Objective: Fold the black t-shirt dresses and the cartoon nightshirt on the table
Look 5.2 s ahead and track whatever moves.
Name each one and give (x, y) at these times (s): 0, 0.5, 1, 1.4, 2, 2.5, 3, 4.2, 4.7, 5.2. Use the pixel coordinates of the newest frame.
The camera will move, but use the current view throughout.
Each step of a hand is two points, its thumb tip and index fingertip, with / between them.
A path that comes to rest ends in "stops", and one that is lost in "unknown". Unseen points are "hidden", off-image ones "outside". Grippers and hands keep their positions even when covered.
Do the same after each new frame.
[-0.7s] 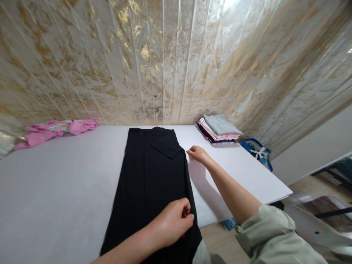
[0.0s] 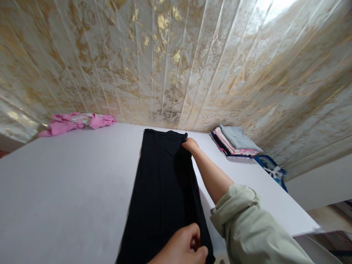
black t-shirt dress: (164, 187) (161, 188) (160, 189) (161, 188) (161, 192) (161, 190) (161, 189) (163, 194) (160, 183) (159, 178)
left hand: (203, 255)/(199, 247) (189, 254)/(178, 251) (188, 247)/(177, 249) outside/(174, 245) outside outside outside outside (177, 214)/(178, 190) (177, 168)/(176, 161)
right hand: (184, 146)/(184, 145) (169, 144)/(168, 145) (169, 155)/(165, 154) (174, 155)/(169, 150) (201, 250)/(190, 245) outside outside outside (184, 165)/(181, 157) (181, 148)/(178, 144)

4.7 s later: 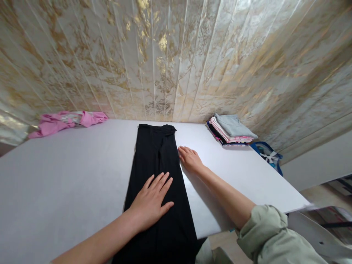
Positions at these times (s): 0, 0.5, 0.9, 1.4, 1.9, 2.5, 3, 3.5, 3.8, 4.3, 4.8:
black t-shirt dress: (156, 175) (156, 170) (156, 170) (157, 168) stops
left hand: (173, 202)/(174, 180) (171, 159)/(171, 152) (169, 157)/(168, 147) (169, 156)/(167, 147) (169, 157)/(167, 147) (170, 156)/(167, 147) (169, 156)/(167, 147) (169, 156)/(168, 147) (169, 156)/(168, 147) (164, 147)/(166, 144) (151, 135)/(151, 129)
right hand: (180, 157)/(176, 149) (176, 140)/(173, 137) (171, 129)/(168, 126) (166, 135)/(162, 131) (162, 136)/(160, 130) (173, 126)/(170, 127) (170, 123)/(168, 124) (163, 125)/(161, 127) (164, 127)/(161, 123) (160, 134)/(161, 128) (159, 134)/(162, 127)

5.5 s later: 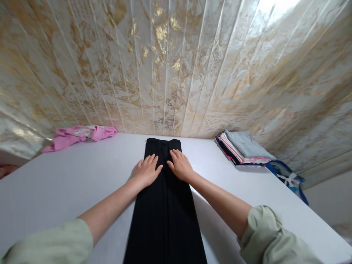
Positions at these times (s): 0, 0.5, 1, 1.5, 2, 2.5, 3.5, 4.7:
left hand: (161, 165)/(157, 157) (163, 158)/(160, 151) (157, 156)/(160, 151) (151, 174)/(161, 173) (139, 184)/(148, 179) outside/(128, 259) outside outside
right hand: (169, 161)/(171, 150) (168, 158)/(173, 150) (177, 156)/(174, 151) (183, 176)/(173, 174) (200, 182)/(188, 177) outside outside outside

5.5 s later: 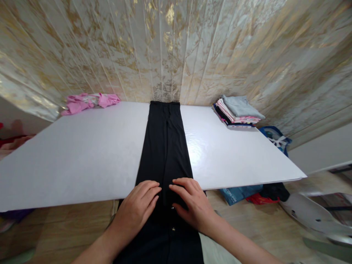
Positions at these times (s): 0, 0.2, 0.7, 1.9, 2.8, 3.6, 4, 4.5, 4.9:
black t-shirt dress: (165, 144) (165, 144) (165, 143) (165, 143) (164, 143) (165, 147) (166, 149) (165, 138) (163, 136)
left hand: (155, 198)/(162, 191) (160, 199)/(165, 190) (179, 194)/(175, 186) (170, 185)/(169, 191) (168, 179)/(169, 178) (156, 137)/(156, 130) (156, 127)/(155, 120) (160, 128)/(161, 126) (163, 166)/(171, 164)
right hand: (177, 202)/(169, 189) (173, 200)/(164, 188) (185, 179)/(179, 181) (191, 179)/(184, 179) (193, 179)/(191, 178) (176, 139)/(174, 130) (175, 128)/(173, 121) (182, 127)/(178, 121) (187, 169)/(181, 153)

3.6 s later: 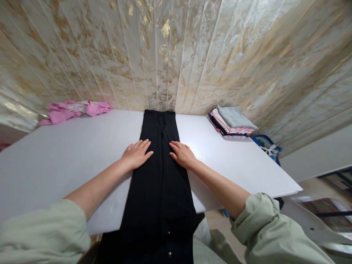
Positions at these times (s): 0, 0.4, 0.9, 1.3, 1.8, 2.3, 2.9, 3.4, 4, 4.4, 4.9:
black t-shirt dress: (160, 158) (160, 156) (159, 144) (160, 144) (161, 145) (161, 145) (162, 146) (163, 147) (162, 148) (163, 149) (161, 151)
left hand: (151, 150)/(150, 142) (150, 138)/(150, 131) (155, 141)/(156, 138) (157, 186)/(167, 183) (159, 183)/(158, 183) (177, 190)/(184, 184) (179, 187)/(185, 185) (183, 185)/(186, 186) (184, 188)/(185, 188) (155, 198)/(154, 194) (149, 197)/(150, 196)
right hand: (172, 152)/(169, 143) (170, 139)/(168, 132) (178, 139)/(174, 132) (184, 189)/(178, 170) (183, 185)/(178, 180) (191, 186)/(188, 186) (191, 191)/(189, 191) (191, 190)/(190, 188) (195, 191)/(188, 188) (194, 188)/(190, 187) (171, 201)/(162, 191)

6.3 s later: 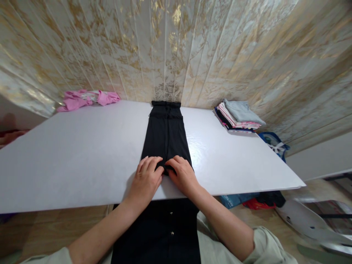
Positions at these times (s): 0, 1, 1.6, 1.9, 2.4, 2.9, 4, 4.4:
black t-shirt dress: (166, 136) (166, 138) (167, 139) (166, 139) (166, 141) (166, 140) (166, 147) (166, 155)
left hand: (159, 173)/(164, 172) (141, 183)/(140, 184) (141, 182)/(144, 181) (158, 189)/(162, 175) (174, 199)/(172, 171) (168, 197)/(172, 174) (144, 201)/(156, 194) (144, 212)/(158, 206)
right hand: (170, 169)/(165, 167) (181, 181)/(170, 174) (170, 183)/(161, 177) (168, 188)/(162, 180) (174, 162)/(168, 159) (166, 148)/(162, 138) (191, 204)/(179, 198) (200, 210)/(183, 211)

